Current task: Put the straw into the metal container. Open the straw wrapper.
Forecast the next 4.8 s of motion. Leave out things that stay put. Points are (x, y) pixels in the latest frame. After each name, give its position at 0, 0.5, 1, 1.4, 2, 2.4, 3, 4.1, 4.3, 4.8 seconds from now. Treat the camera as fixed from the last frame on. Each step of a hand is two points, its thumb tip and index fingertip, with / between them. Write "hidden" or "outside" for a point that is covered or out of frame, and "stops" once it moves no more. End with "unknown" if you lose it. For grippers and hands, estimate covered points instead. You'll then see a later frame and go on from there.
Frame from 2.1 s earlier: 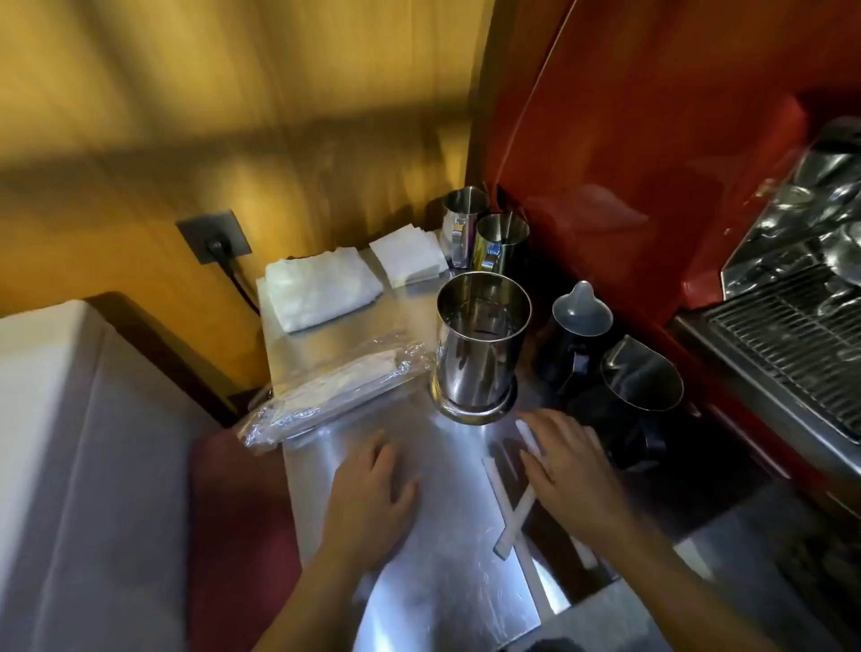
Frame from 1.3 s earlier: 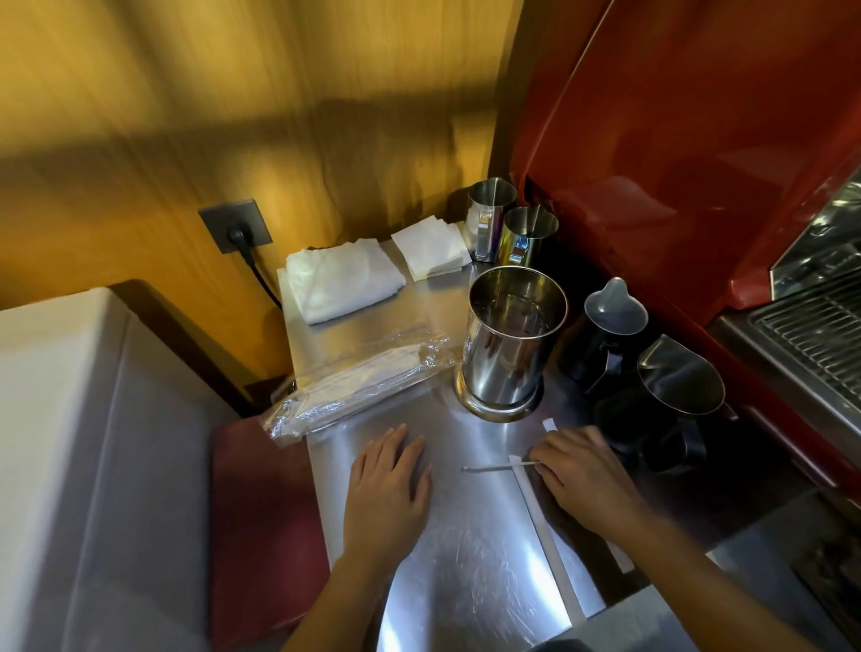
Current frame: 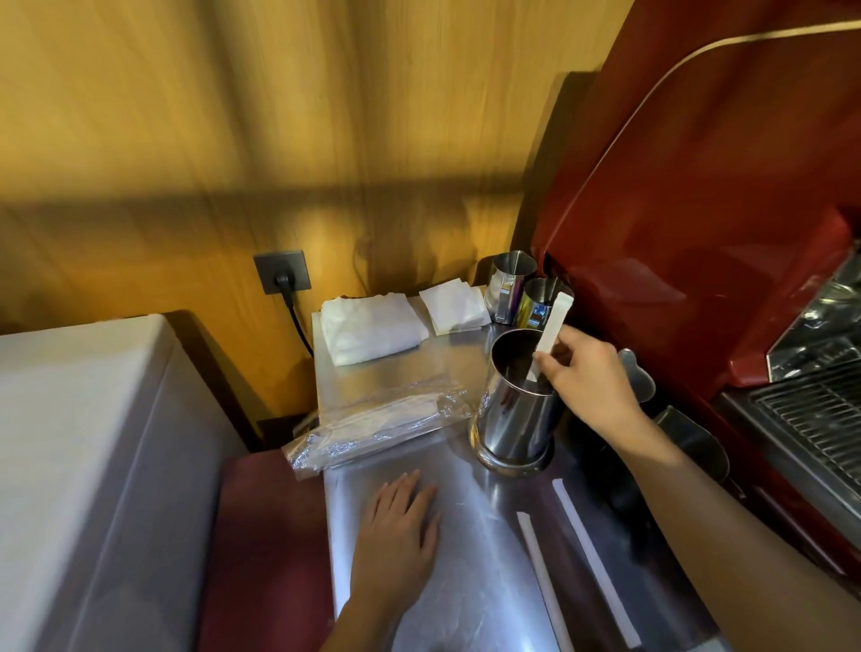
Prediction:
single paper-wrapped straw: (549, 336) (506, 365) (506, 365) (506, 365) (506, 365) (506, 365) (506, 365) hidden hidden hidden
pair of paper-wrapped straws: (572, 570) (572, 570) (575, 588) (575, 588) (561, 421) (593, 311) (515, 368) stops
bundle of paper-wrapped straws: (373, 426) (373, 426) (373, 426) (373, 426) (373, 426) (373, 426) (373, 426) (381, 425) (382, 431) (381, 452)
left hand: (432, 525)/(431, 496) (431, 521)/(429, 492) (428, 523)/(428, 492) (431, 520)/(429, 491) (431, 521)/(429, 493) (432, 520)/(430, 492) (432, 519)/(431, 492) (378, 432)/(360, 401) (378, 431)/(365, 401) (376, 483)/(382, 454)
right hand: (537, 351)/(539, 346) (559, 360)/(552, 360) (523, 536)/(572, 494) (548, 549)/(555, 535) (546, 389)/(556, 418) (590, 288)/(583, 305) (539, 325)/(538, 332) (388, 426)/(386, 399) (386, 435)/(386, 408) (388, 422)/(390, 394)

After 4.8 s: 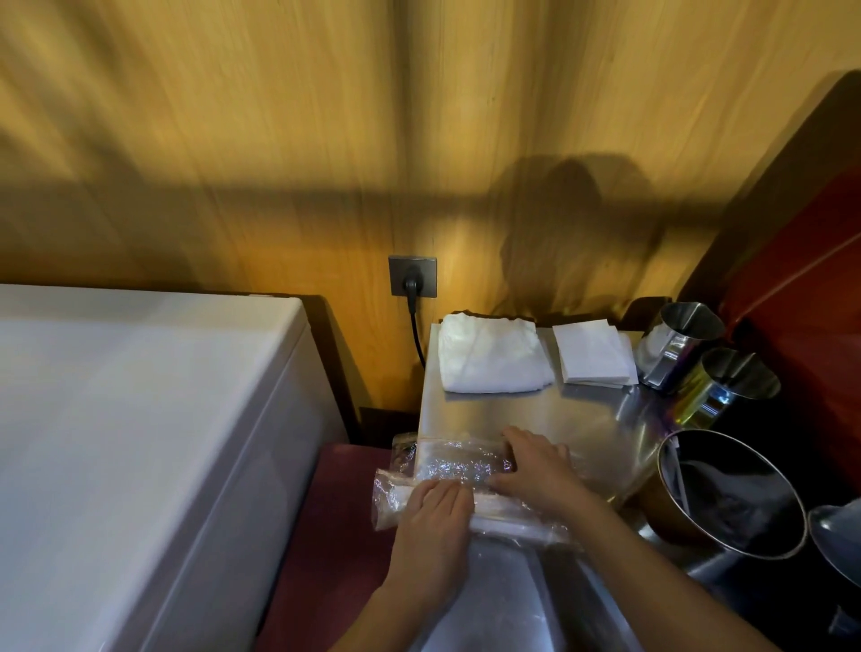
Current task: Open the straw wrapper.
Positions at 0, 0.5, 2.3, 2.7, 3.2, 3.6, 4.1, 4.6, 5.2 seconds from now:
bundle of paper-wrapped straws: (474, 511) (469, 538) hidden (430, 551) (413, 500) (450, 509) (503, 522) (527, 484) (570, 484)
clear plastic wrapper bag: (471, 489) (457, 499) (492, 463) (500, 477) (497, 432) (478, 424) (421, 366) (403, 352) (432, 341)
left hand: (461, 547)/(474, 516) (486, 556)/(476, 530) (496, 498)/(502, 512) (504, 398)/(525, 355) (487, 386)/(501, 334) (553, 338)/(542, 344) (593, 377)/(646, 341) (553, 237)/(548, 263) (548, 188)/(527, 202)
right hand: (488, 475)/(497, 441) (495, 464)/(491, 469) (502, 403)/(511, 417) (494, 419)/(511, 429) (543, 411)/(558, 422) (551, 388)/(562, 373) (548, 391)/(545, 406) (585, 400)/(585, 415) (661, 415)/(668, 414)

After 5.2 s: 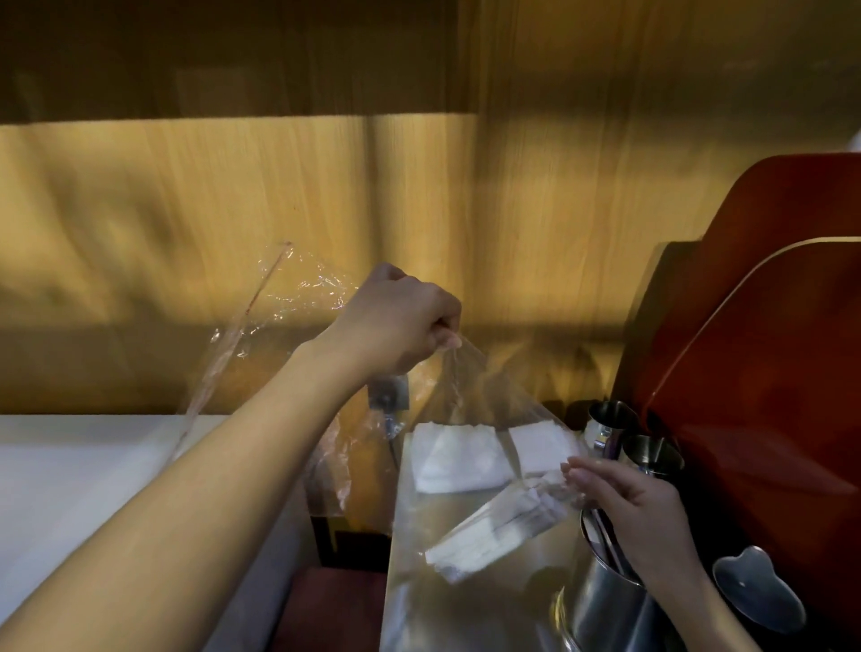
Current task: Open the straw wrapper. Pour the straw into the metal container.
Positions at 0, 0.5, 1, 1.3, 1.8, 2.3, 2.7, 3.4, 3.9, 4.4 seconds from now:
bundle of paper-wrapped straws: (500, 526) (555, 544) (521, 551) (457, 540) (468, 549) (435, 499) (488, 460) (789, 562) outside outside
clear plastic wrapper bag: (397, 423) (433, 471) (421, 524) (400, 518) (402, 486) (396, 421) (444, 355) (711, 379) outside (817, 478)
left hand: (460, 323)/(450, 331) (433, 374)/(423, 381) (397, 444)/(395, 432) (396, 437)/(397, 450) (436, 404)/(432, 414) (447, 339)/(441, 348) (480, 257)/(475, 266) (745, 249)/(730, 264) outside (760, 342)/(753, 356)
right hand: (567, 474)/(563, 467) (607, 454)/(605, 450) (521, 440)/(518, 447) (511, 438)/(502, 440) (532, 457)/(528, 458) (527, 454)/(528, 447) (583, 397)/(578, 395) outside outside outside

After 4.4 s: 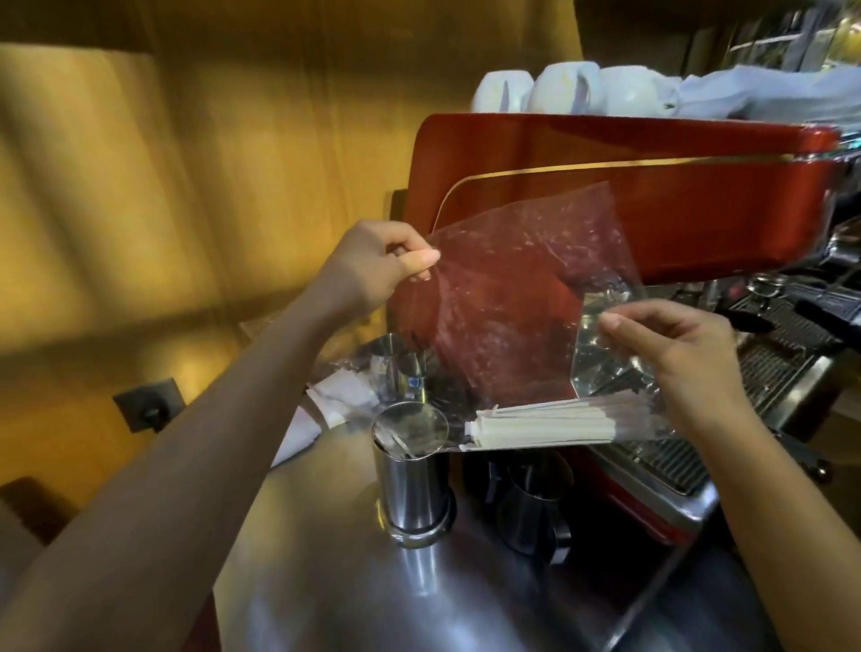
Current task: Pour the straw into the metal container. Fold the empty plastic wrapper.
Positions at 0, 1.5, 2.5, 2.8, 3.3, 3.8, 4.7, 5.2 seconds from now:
bundle of paper-wrapped straws: (562, 423) (536, 384) (418, 397) (421, 403) (432, 375) (386, 437) stops
clear plastic wrapper bag: (478, 336) (466, 306) (389, 334) (387, 334) (405, 297) (405, 267) (366, 273) (347, 341)
left hand: (435, 256)/(434, 267) (492, 186)/(491, 199) (302, 229)/(304, 244) (310, 306)/(305, 306) (292, 331)/(295, 335) (288, 316)/(294, 318) (264, 315)/(270, 319) (224, 339)/(225, 351)
right hand: (598, 317)/(600, 315) (610, 341)/(605, 337) (481, 343)/(478, 335) (465, 370)/(460, 358) (482, 317)/(479, 315) (490, 282)/(489, 280) (459, 284)/(461, 289) (440, 300)/(447, 306)

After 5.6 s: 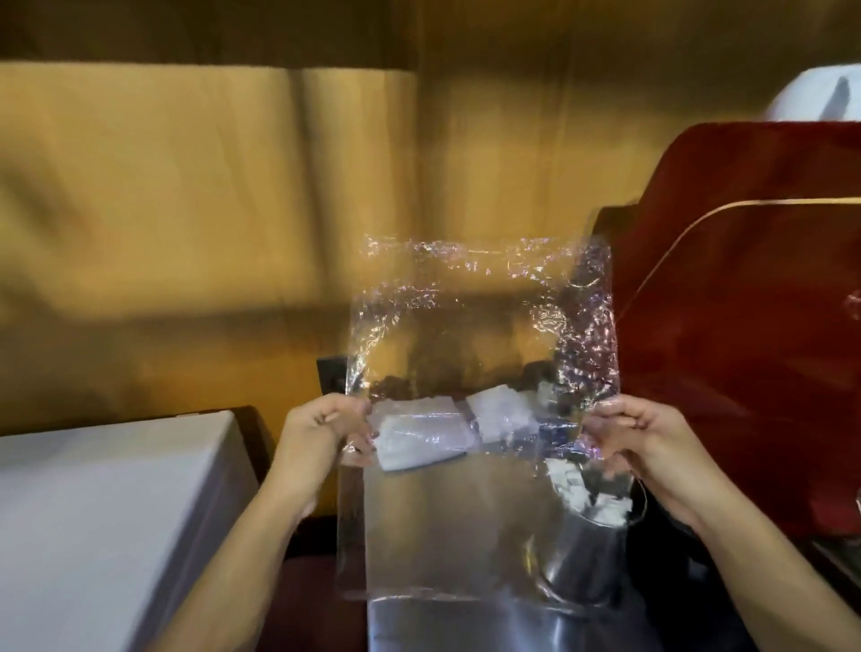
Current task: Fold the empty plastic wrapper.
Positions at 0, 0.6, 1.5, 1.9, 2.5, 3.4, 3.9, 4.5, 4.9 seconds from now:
clear plastic wrapper bag: (482, 419) (463, 433) (490, 500) (471, 503) (444, 500) (445, 460) (479, 513) (537, 570) (517, 599)
left hand: (365, 406)/(373, 416) (328, 438)/(347, 431) (376, 501)/(369, 418) (370, 497)/(375, 397) (370, 427)/(375, 350) (394, 462)/(385, 465) (383, 474)/(398, 464) (367, 456)/(375, 458) (499, 565)/(494, 565)
right hand: (583, 425)/(579, 421) (571, 436)/(550, 424) (562, 463)/(553, 390) (554, 449)/(561, 370) (506, 447)/(502, 439) (514, 447)/(509, 444) (550, 470)/(522, 448) (536, 486)/(536, 456) (528, 538)/(476, 451)

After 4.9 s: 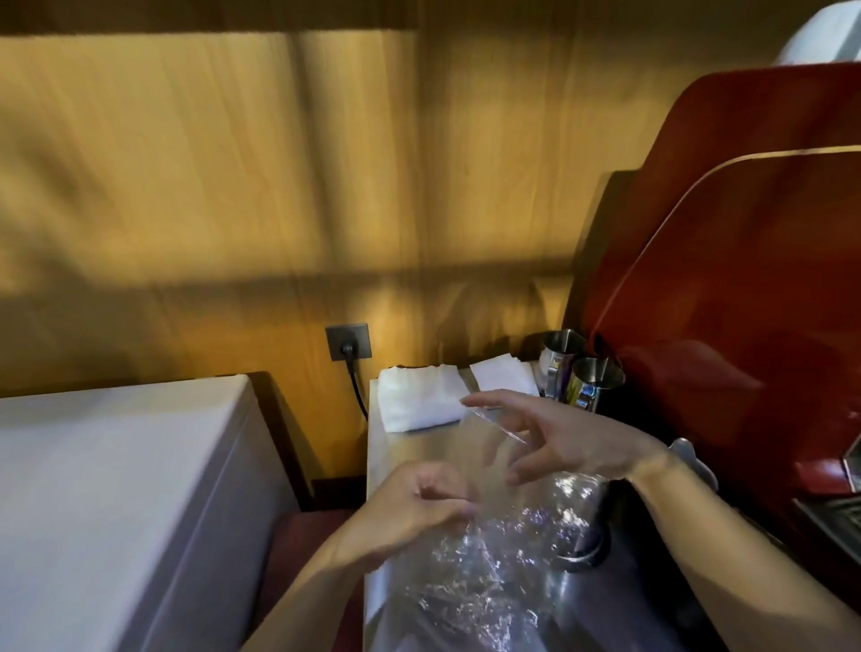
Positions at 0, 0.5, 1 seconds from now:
clear plastic wrapper bag: (491, 538) (438, 498) (445, 517)
left hand: (479, 509)/(472, 507) (421, 481)/(416, 473) (414, 531)/(388, 483)
right hand: (505, 484)/(460, 405) (462, 500)/(477, 438) (476, 512)/(486, 475)

